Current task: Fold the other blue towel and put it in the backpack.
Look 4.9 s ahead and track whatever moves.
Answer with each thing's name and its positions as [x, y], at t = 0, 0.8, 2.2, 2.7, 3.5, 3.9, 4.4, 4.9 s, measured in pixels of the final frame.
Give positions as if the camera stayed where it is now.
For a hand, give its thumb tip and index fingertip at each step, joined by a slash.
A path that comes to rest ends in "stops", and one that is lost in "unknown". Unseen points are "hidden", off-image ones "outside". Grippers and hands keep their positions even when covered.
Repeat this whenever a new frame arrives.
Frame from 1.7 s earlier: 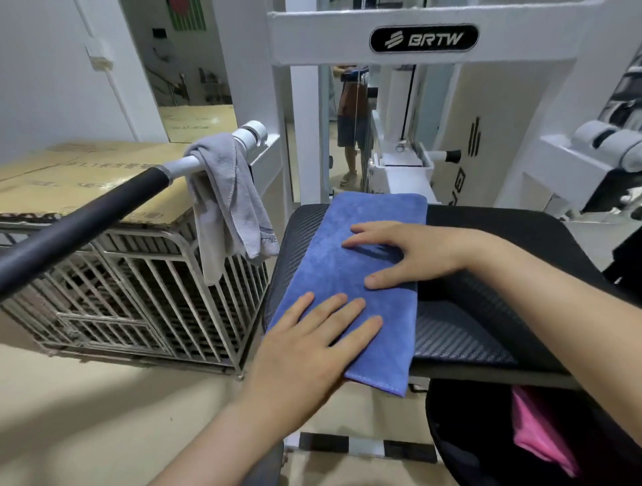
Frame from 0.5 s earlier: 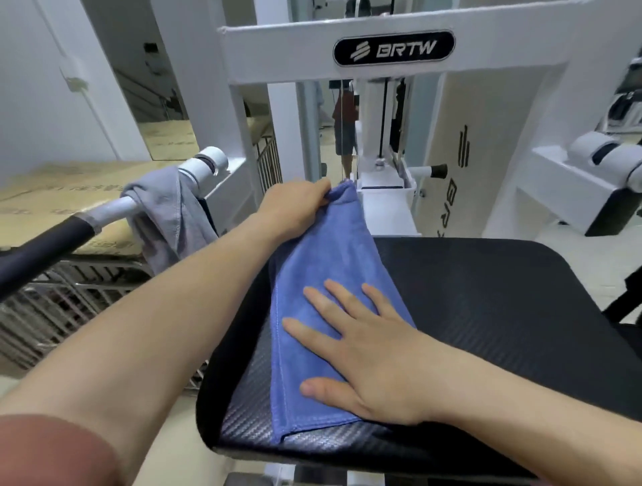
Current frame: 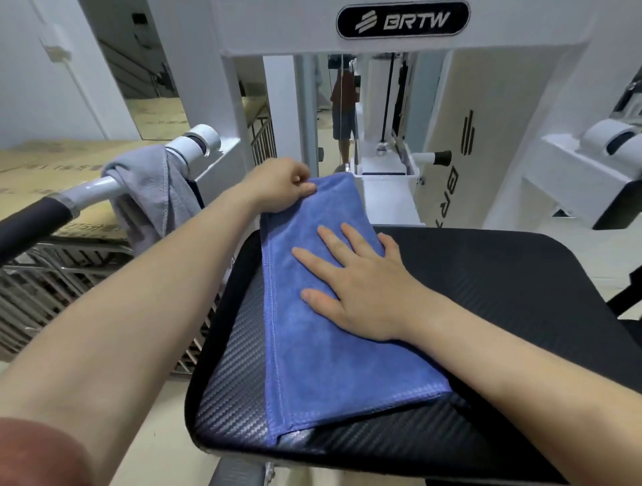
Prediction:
blue towel: [336, 306] [350, 339] [344, 342] [340, 342] [332, 348] outside outside outside
black backpack: [630, 321] [630, 321] [630, 321] [630, 321] [630, 321] [630, 321] [630, 321] [610, 455]
left hand: [314, 185]/[301, 192] [300, 394]/[360, 379] [295, 288]/[274, 263] [372, 367]/[373, 311] [324, 418]/[343, 369] outside/[274, 413] outside outside/[488, 483]
right hand: [302, 291]/[296, 245] [394, 324]/[393, 244] [373, 253]/[386, 230] [360, 265]/[369, 239] [337, 448]/[354, 321] [398, 485]/[382, 458] outside outside

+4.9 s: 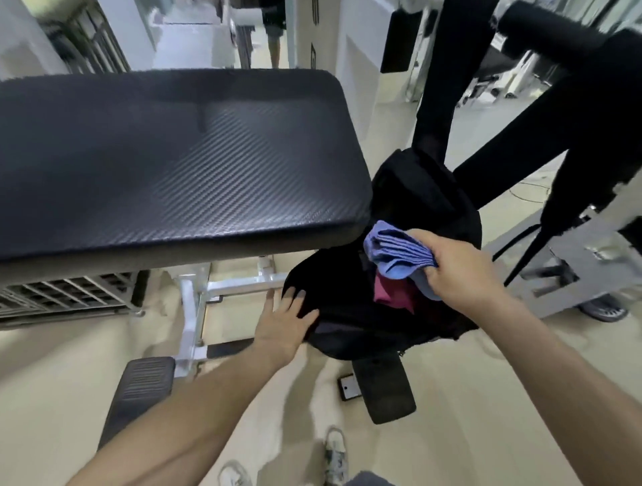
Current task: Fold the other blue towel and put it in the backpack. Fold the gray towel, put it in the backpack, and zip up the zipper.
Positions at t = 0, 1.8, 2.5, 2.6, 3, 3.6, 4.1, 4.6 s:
blue towel: [399, 256] [315, 326] hidden hidden hidden hidden hidden hidden
black backpack: [396, 261] [386, 287] [425, 254] stops
left hand: [291, 329]/[316, 302] outside [140, 345]/[163, 359] [12, 297]/[60, 277] outside outside outside outside
right hand: [421, 260]/[398, 236] [298, 361]/[303, 341] [136, 306]/[130, 298] [57, 278]/[50, 276] outside outside outside outside

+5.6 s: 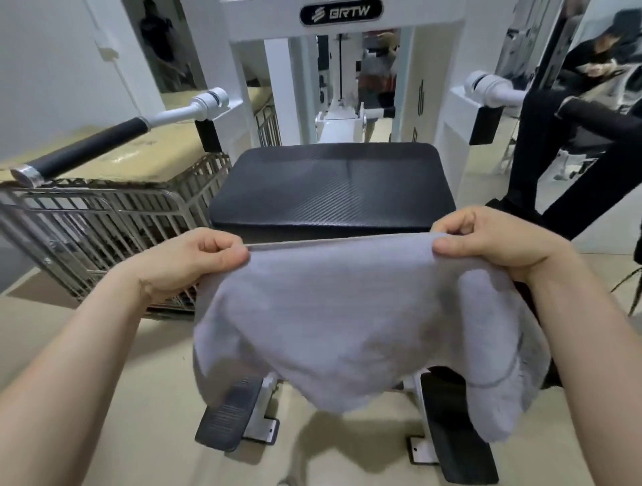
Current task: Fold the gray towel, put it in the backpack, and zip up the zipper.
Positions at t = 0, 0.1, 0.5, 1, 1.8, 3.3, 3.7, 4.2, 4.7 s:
gray towel: [361, 316] [362, 320] [334, 243] [344, 240] [339, 235] [305, 198] [283, 221] [276, 202] [334, 197]
left hand: [253, 259]/[235, 275] [252, 250]/[232, 266] [204, 167]/[212, 169] [219, 143]/[213, 149] [321, 172]/[327, 151] [266, 178]/[261, 158] [195, 207]/[185, 174] [307, 208]/[320, 203] [421, 202]/[429, 199]
right hand: [426, 254]/[433, 263] [419, 241]/[427, 252] [397, 177]/[432, 193] [366, 140]/[396, 145] [340, 149]/[344, 140] [331, 90]/[334, 89] [230, 123]/[230, 119] [308, 143]/[319, 141] [397, 136]/[394, 134]

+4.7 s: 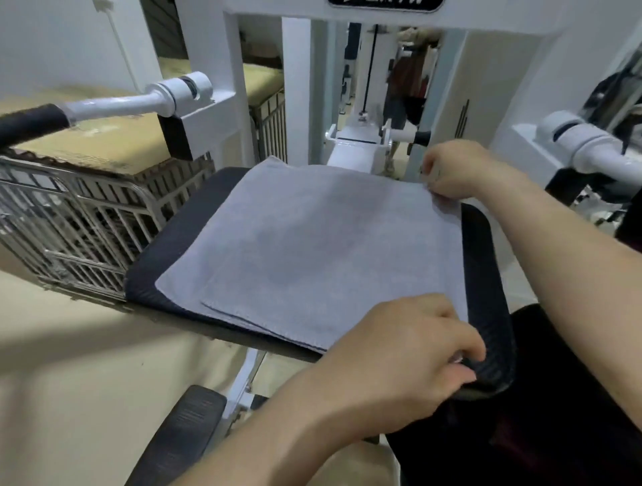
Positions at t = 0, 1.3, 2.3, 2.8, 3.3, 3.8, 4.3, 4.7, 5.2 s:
gray towel: [331, 251] [339, 263] [366, 292] [371, 280] [347, 275] [340, 280] [313, 265] [273, 143] [293, 175]
left hand: [475, 362]/[488, 354] [455, 376]/[454, 401] [390, 315]/[387, 309] [286, 272]/[247, 292] [215, 257]/[222, 283] [210, 294]/[170, 307] [198, 278]/[161, 301] [177, 96]/[184, 96] [204, 196]/[205, 188]
right hand: [434, 186]/[429, 181] [400, 215]/[388, 201] [393, 182]/[376, 166] [322, 183]/[320, 180] [265, 175]/[270, 171] [266, 180]/[260, 165] [284, 160]/[278, 158] [354, 60]/[352, 42] [404, 220]/[390, 212]

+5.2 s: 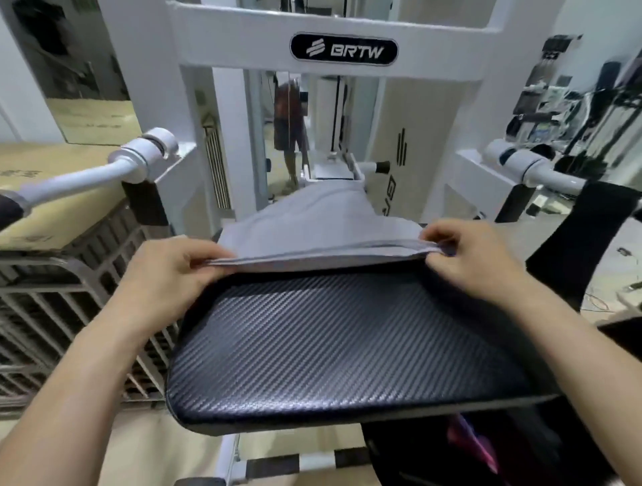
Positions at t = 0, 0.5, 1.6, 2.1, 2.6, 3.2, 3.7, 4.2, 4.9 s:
gray towel: [326, 230] [334, 284] [338, 315] [343, 332] [340, 345] [347, 346] [314, 277] [334, 268] [390, 254]
left hand: [228, 270]/[244, 264] [239, 351]/[256, 343] [206, 261]/[216, 249] [202, 372]/[232, 355] [200, 409]/[236, 402] [261, 314]/[222, 306] [239, 242]/[212, 218] [287, 218]/[287, 164] [430, 299]/[421, 265]
right hand: [433, 254]/[420, 249] [483, 322]/[466, 331] [453, 261]/[459, 257] [502, 327]/[496, 336] [517, 360]/[516, 364] [418, 290]/[427, 285] [320, 246]/[326, 205] [356, 212]/[345, 209] [419, 227]/[405, 223]

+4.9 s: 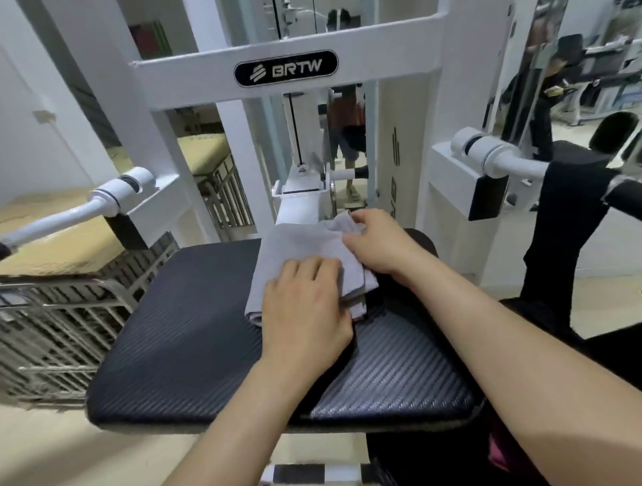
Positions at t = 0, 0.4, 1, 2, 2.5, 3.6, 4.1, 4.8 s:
gray towel: [309, 266] [303, 273] [316, 279] [515, 420] outside outside hidden hidden
black backpack: [532, 411] [532, 411] [532, 411] [532, 411] [487, 432] outside outside outside
left hand: [340, 310]/[336, 275] [293, 300]/[320, 284] [302, 248]/[307, 225] [504, 388]/[463, 343] outside outside outside outside
right hand: [345, 236]/[338, 232] [341, 237]/[335, 227] [336, 253]/[331, 228] [523, 385]/[497, 354] outside outside unknown

